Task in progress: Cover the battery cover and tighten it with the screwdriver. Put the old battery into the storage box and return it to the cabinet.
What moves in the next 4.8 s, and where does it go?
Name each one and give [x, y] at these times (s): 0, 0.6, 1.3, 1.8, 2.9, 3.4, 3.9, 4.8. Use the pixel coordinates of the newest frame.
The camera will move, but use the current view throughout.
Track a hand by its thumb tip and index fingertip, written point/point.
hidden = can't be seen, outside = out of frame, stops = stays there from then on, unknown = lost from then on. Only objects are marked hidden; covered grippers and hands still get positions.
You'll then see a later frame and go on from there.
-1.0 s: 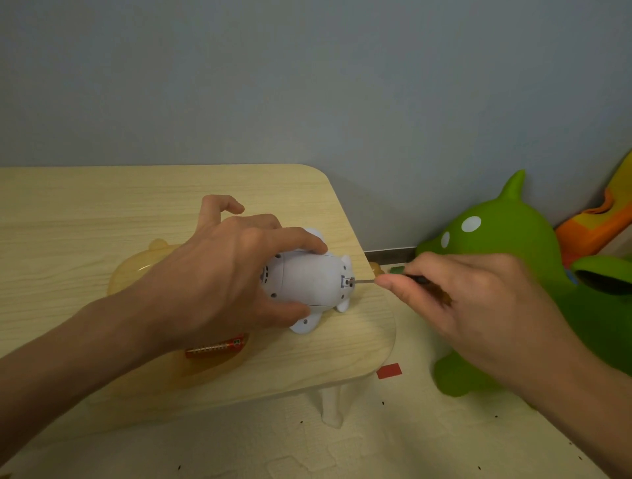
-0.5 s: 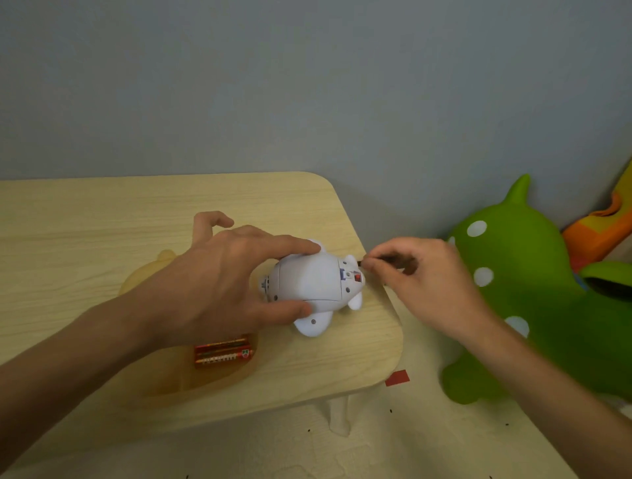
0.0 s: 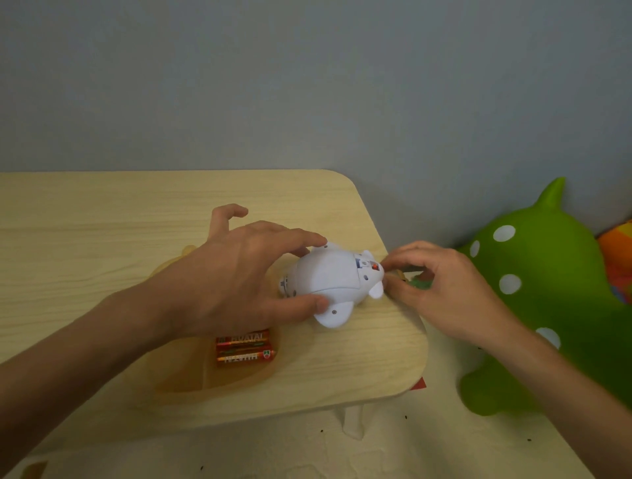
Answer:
orange bear-face storage box: [209, 351] [217, 324] [185, 347] [192, 350] [142, 58] hidden hidden hidden
left hand: [330, 301]/[330, 242] [194, 304]/[205, 259] [199, 371]/[227, 292] [201, 387]/[231, 299] [172, 178]/[204, 98] unknown
right hand: [384, 282]/[375, 273] [322, 237]/[313, 227] [209, 360]/[235, 296] [209, 390]/[233, 296] [407, 105]/[410, 91] unknown

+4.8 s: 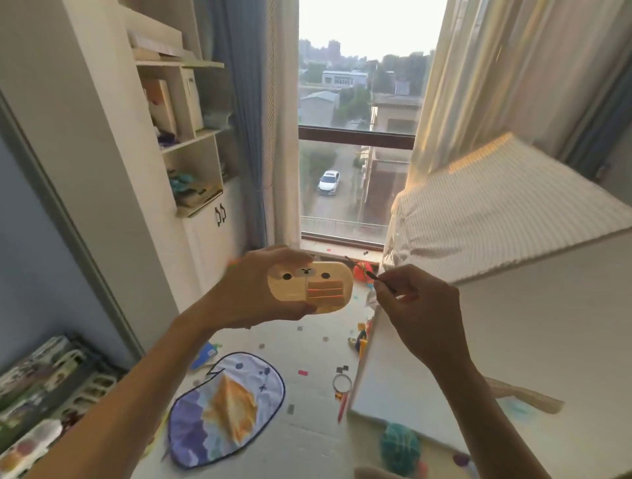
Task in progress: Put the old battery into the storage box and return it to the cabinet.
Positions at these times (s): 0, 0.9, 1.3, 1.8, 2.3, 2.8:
small black screwdriver: [371, 276] [321, 156] [324, 130] [296, 111] [242, 108] [211, 125]
orange bear-face storage box: [310, 286] [297, 153] [305, 131] [284, 115] [232, 114] [202, 127]
left hand: [313, 308]/[314, 257] [298, 156]/[299, 145] [306, 132]/[307, 124] [289, 118]/[283, 110] [239, 115]/[228, 109] [209, 127]/[196, 124]
right hand: [378, 288]/[378, 288] [324, 160]/[323, 160] [326, 134]/[325, 133] [299, 114]/[298, 112] [245, 109]/[243, 108] [212, 123]/[212, 125]

